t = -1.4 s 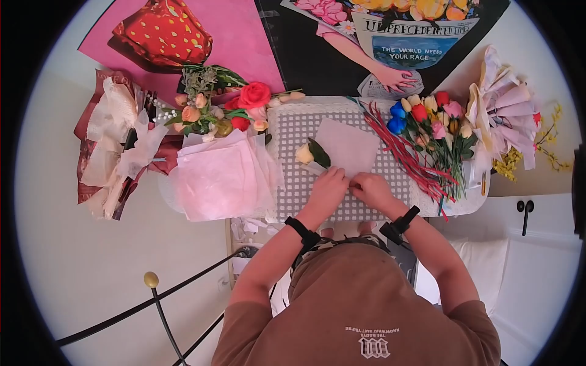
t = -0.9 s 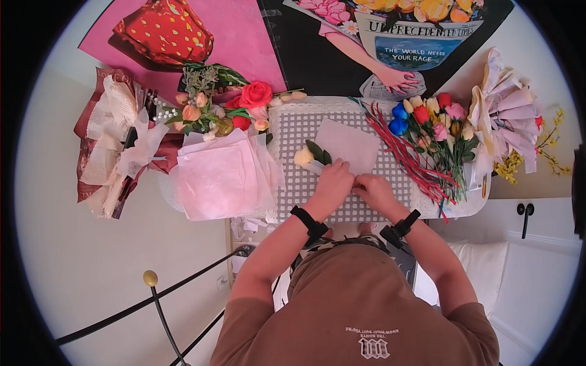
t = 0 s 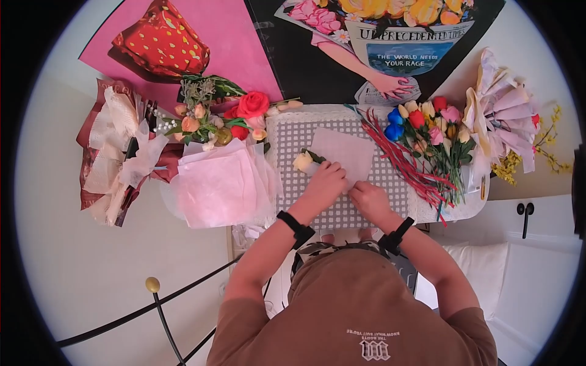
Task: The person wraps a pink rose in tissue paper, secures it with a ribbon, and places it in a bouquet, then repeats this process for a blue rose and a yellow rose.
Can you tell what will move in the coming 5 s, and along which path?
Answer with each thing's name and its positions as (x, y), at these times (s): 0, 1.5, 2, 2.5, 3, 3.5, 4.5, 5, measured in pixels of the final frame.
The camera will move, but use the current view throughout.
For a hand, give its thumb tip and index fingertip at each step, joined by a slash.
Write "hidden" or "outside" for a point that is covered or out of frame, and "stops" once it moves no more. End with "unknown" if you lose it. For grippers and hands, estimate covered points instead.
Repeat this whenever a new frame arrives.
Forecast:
pale yellow rose: (305, 162) (302, 164) (303, 160) (304, 156) (307, 141) (324, 142) (372, 115) (395, 114)
pale pink tissue paper sheet: (343, 155) (343, 155) (340, 157) (339, 157) (339, 156) (344, 185) (366, 156) (377, 157)
left hand: (340, 187)/(340, 188) (341, 190)/(343, 189) (316, 178)/(321, 168) (337, 201)/(333, 196) (332, 185)/(335, 186) (320, 206)/(324, 204) (327, 173)/(324, 173) (336, 177)/(331, 175)
right hand: (357, 197)/(356, 196) (353, 196)/(354, 192) (354, 194)/(355, 191) (353, 192)/(354, 191) (343, 193)/(343, 188) (358, 163)/(357, 155) (400, 143)/(402, 132) (398, 142)/(405, 135)

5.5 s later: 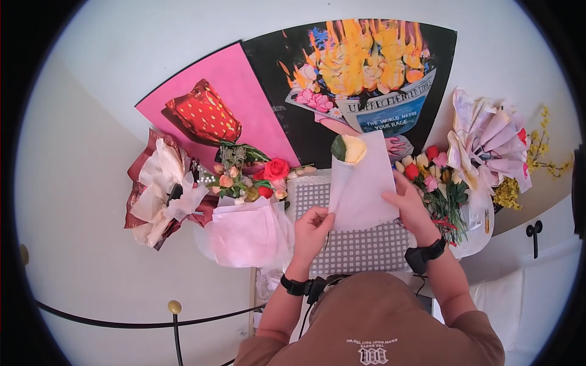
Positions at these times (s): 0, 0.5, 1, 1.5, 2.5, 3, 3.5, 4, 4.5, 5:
pale yellow rose: (352, 150) (322, 117) (310, 112) (294, 126) (349, 152) (331, 135) (314, 132) (367, 127) (353, 128) (340, 130)
pale pink tissue paper sheet: (362, 186) (364, 147) (349, 136) (326, 162) (360, 187) (355, 170) (354, 160) (398, 166) (376, 167) (368, 171)
left hand: (332, 216)/(332, 215) (345, 189)/(346, 185) (335, 182)/(337, 176) (320, 201)/(320, 196) (340, 215)/(335, 215) (341, 200)/(333, 204) (355, 195)/(347, 199) (383, 201)/(386, 195) (370, 203)/(372, 194) (348, 205)/(353, 199)
right hand: (382, 193)/(381, 172) (393, 209)/(383, 180) (346, 192)/(342, 193) (323, 211)/(321, 205) (363, 166)/(365, 168) (369, 192)/(373, 192) (352, 206)/(352, 201) (385, 214)/(383, 212) (366, 214)/(366, 210) (347, 218)/(343, 217)

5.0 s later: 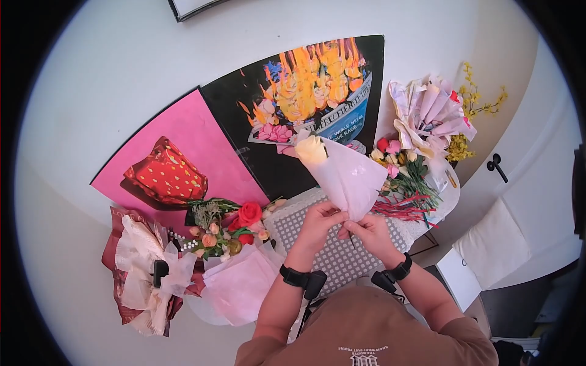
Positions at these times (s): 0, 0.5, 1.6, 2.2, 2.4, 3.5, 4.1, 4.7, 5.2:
pale yellow rose: (311, 151) (327, 156) (359, 161) (321, 144) (325, 141) (320, 159) (335, 168) (322, 151) (295, 151)
pale pink tissue paper sheet: (349, 178) (341, 191) (357, 191) (346, 174) (347, 173) (341, 192) (333, 200) (324, 182) (285, 166)
left hand: (344, 213)/(346, 207) (340, 225)/(344, 215) (344, 216)/(335, 217) (347, 200)/(346, 193) (346, 202)/(344, 200) (333, 220)/(337, 212) (331, 232)/(330, 225) (325, 217)/(320, 212) (311, 196)/(307, 188)
right hand: (347, 224)/(343, 226) (384, 182)/(367, 175) (372, 192)/(375, 194) (348, 215)/(352, 208) (348, 215)/(350, 214) (351, 222)/(347, 209) (333, 192)/(333, 190) (331, 193)/(332, 189) (317, 210)/(319, 205)

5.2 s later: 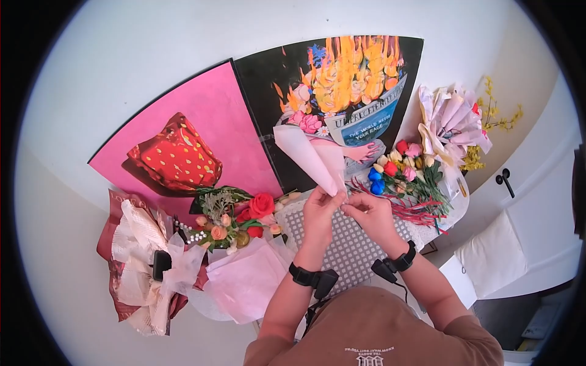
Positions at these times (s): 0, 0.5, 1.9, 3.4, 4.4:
pale yellow rose: (327, 145) (297, 142) (363, 186) (342, 181) (396, 194)
pale pink tissue paper sheet: (316, 159) (324, 168) (359, 207) (349, 204) (378, 213)
left hand: (343, 194)/(338, 184) (335, 214)/(339, 201) (353, 237)/(352, 231) (361, 231)/(360, 232) (360, 241)/(355, 228)
right hand: (345, 209)/(347, 203) (342, 225)/(338, 228) (356, 224)/(355, 214) (421, 169)/(418, 169) (362, 231)/(354, 234)

